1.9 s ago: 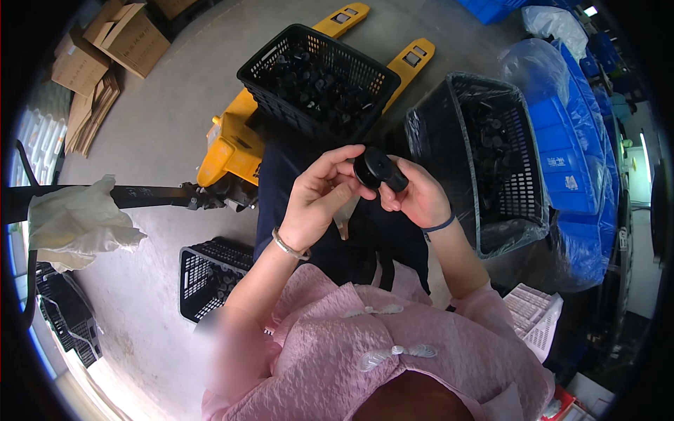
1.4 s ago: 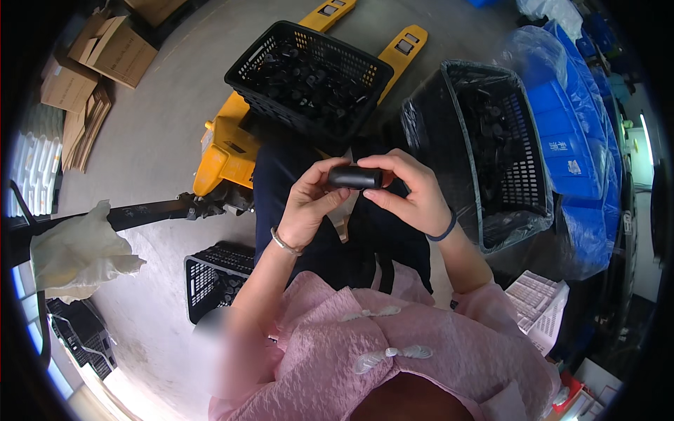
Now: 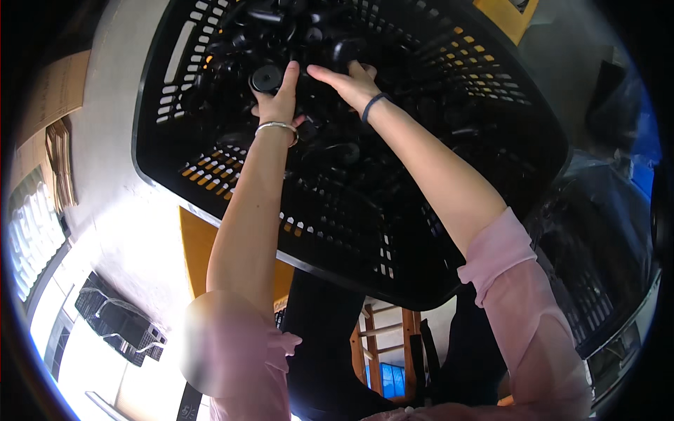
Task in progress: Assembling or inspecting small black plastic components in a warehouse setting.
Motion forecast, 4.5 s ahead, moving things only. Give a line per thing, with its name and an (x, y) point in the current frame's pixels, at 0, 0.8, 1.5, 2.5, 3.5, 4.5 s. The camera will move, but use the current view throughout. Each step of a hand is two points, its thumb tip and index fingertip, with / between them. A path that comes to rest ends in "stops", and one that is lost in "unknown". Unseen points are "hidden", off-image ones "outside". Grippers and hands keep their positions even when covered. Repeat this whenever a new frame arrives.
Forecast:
bunch of black plastic parts: (268, 82) (327, 149) outside outside outside hidden
black plastic part: hidden (442, 180) outside outside outside outside
left hand: (298, 62)/(262, 80) (324, 122)/(332, 120) outside outside outside unknown
right hand: (309, 70)/(344, 60) (439, 195)/(448, 146) outside outside outside outside

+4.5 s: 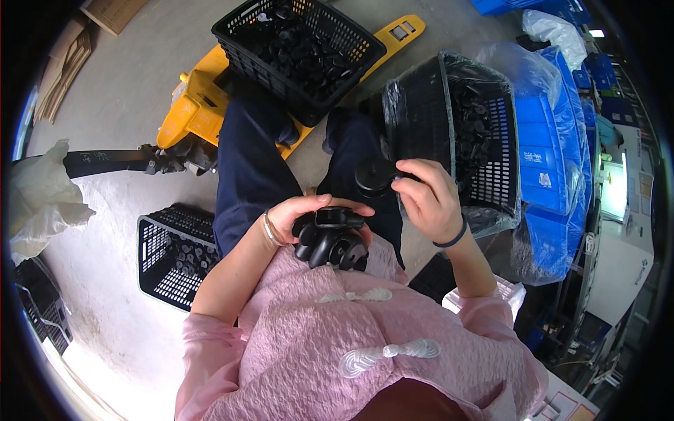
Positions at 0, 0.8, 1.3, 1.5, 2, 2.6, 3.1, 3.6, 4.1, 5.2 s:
bunch of black plastic parts: hidden (328, 242) (329, 239) (330, 244) (330, 243) (330, 242) (328, 238) (326, 234) (317, 229) (315, 227)
black plastic part: (380, 176) (416, 146) hidden hidden hidden hidden hidden hidden hidden hidden
black plastic part: hidden hidden (345, 207) (359, 186) (372, 189) (391, 171) (388, 178) hidden hidden hidden
black plastic part: hidden hidden hidden hidden hidden hidden hidden (355, 236) (352, 203) (349, 189)
right hand: (403, 186)/(399, 179) (435, 157)/(416, 160) (354, 222)/(349, 194) (363, 194)/(345, 192) (394, 190)/(381, 158) (406, 187)/(406, 169) (401, 193)/(408, 173) (370, 250)/(375, 210) (365, 225)/(367, 206) (372, 209)/(370, 186)

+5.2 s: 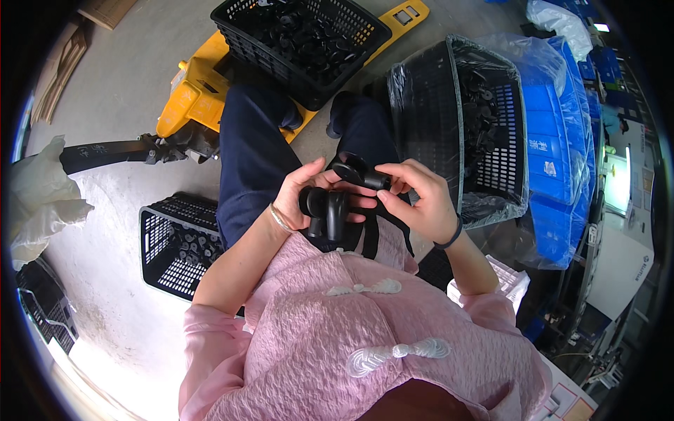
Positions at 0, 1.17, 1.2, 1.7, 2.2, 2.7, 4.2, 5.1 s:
bunch of black plastic parts: (323, 213) (325, 188) (324, 187) hidden hidden hidden hidden hidden
black plastic part: hidden hidden hidden (356, 175) (372, 155) (373, 161) hidden hidden
black plastic part: hidden hidden hidden (329, 196) (326, 199) (325, 199) (356, 171) (363, 175)
left hand: (319, 153)/(365, 174) (310, 144)/(356, 151) (311, 144)/(354, 150) (329, 155)/(354, 162) (327, 159)/(351, 162) (327, 161)/(350, 166) (327, 155)/(350, 155) (333, 158)/(349, 168)
right hand: (383, 194)/(381, 170) (430, 176)/(430, 146) (390, 198)/(395, 162) (364, 185)/(355, 164) (393, 165)/(392, 146) (388, 173)/(394, 159) (374, 183)/(366, 164) (390, 169)/(367, 175)

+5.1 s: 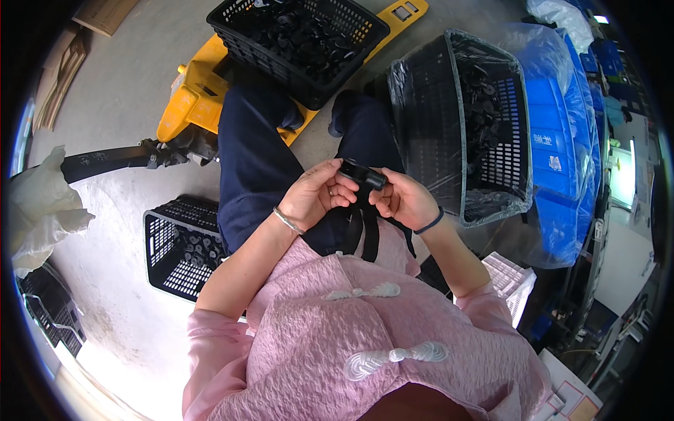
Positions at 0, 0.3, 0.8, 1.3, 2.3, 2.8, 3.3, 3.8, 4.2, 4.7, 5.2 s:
black plastic part: (362, 175) (474, 130) hidden hidden hidden hidden hidden hidden hidden hidden hidden
bunch of black plastic parts: hidden hidden hidden hidden (310, 54) (310, 129) (310, 211) (313, 211) (314, 207) stops
black plastic part: hidden hidden hidden hidden hidden hidden hidden (397, 170) (382, 171) (360, 154) (359, 157)
left hand: (331, 159)/(347, 169) (314, 134)/(324, 138) (268, 107)/(261, 99) (249, 110)/(249, 99) (254, 107)/(254, 96) (287, 90)/(327, 105) (304, 175)/(344, 179) (301, 179)/(338, 189) (302, 174)/(340, 184) unknown
right hand: (389, 168)/(366, 175) (492, 142)/(489, 133) (316, 72)/(325, 69) (302, 79)/(327, 87) (314, 44)/(311, 51) (321, 142)/(302, 125) (344, 235)/(327, 188) (402, 152)/(375, 149) (390, 150)/(357, 151) (364, 174)/(372, 129) (382, 166)/(370, 151)

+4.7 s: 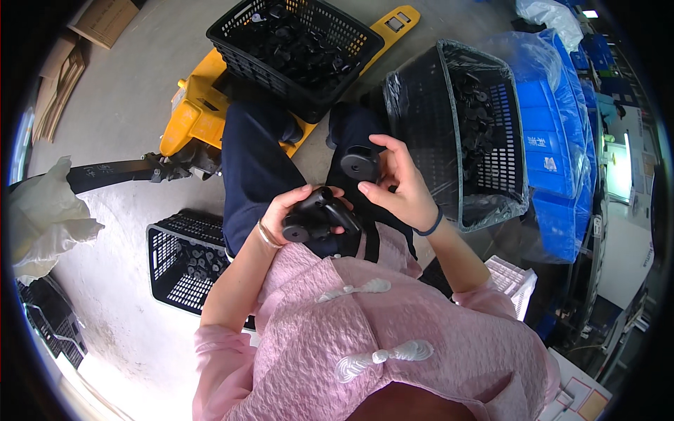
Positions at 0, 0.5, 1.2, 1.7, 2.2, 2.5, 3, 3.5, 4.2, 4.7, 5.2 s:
bunch of black plastic parts: (318, 216) (318, 215) (313, 206) (307, 207) (307, 212) (308, 211) (308, 212) (307, 210) hidden hidden hidden
black plastic part: hidden hidden (346, 199) (362, 181) (348, 210) (351, 205) (394, 173) (406, 158) hidden hidden hidden
black plastic part: hidden hidden hidden hidden hidden hidden hidden hidden (345, 188) (351, 198) (355, 199)
right hand: (365, 184)/(372, 141) (382, 176)/(371, 162) (355, 209)/(352, 171) (379, 187)/(371, 165) (374, 210)/(367, 180) (373, 221)/(356, 204) (412, 174)/(390, 182) (424, 164)/(395, 166) (359, 174)/(348, 171) (369, 209)/(359, 192) (376, 209)/(369, 191)

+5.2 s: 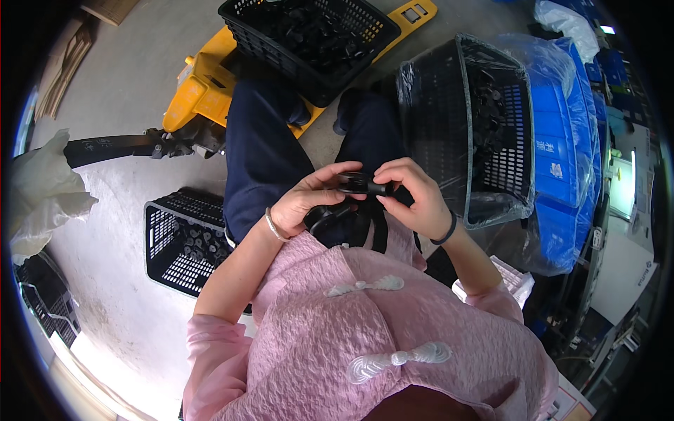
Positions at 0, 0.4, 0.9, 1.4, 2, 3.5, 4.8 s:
black plastic part: (363, 185) (370, 184) (477, 131) hidden hidden hidden hidden
black plastic part: (327, 217) (326, 212) (318, 199) (348, 176) (365, 169) hidden hidden
black plastic part: hidden hidden hidden hidden hidden (356, 53) (339, 54)
left hand: (345, 195)/(359, 163) (340, 189)/(359, 164) (316, 152)/(353, 158) (321, 141)/(363, 149) (336, 155)/(353, 151) (364, 90)/(367, 93) (369, 100)/(373, 103)
right hand: (384, 197)/(379, 178) (392, 194)/(391, 177) (473, 147)/(488, 129) (356, 195)/(353, 167) (384, 163)/(372, 175) (349, 49)/(365, 49) (333, 60)/(334, 58)

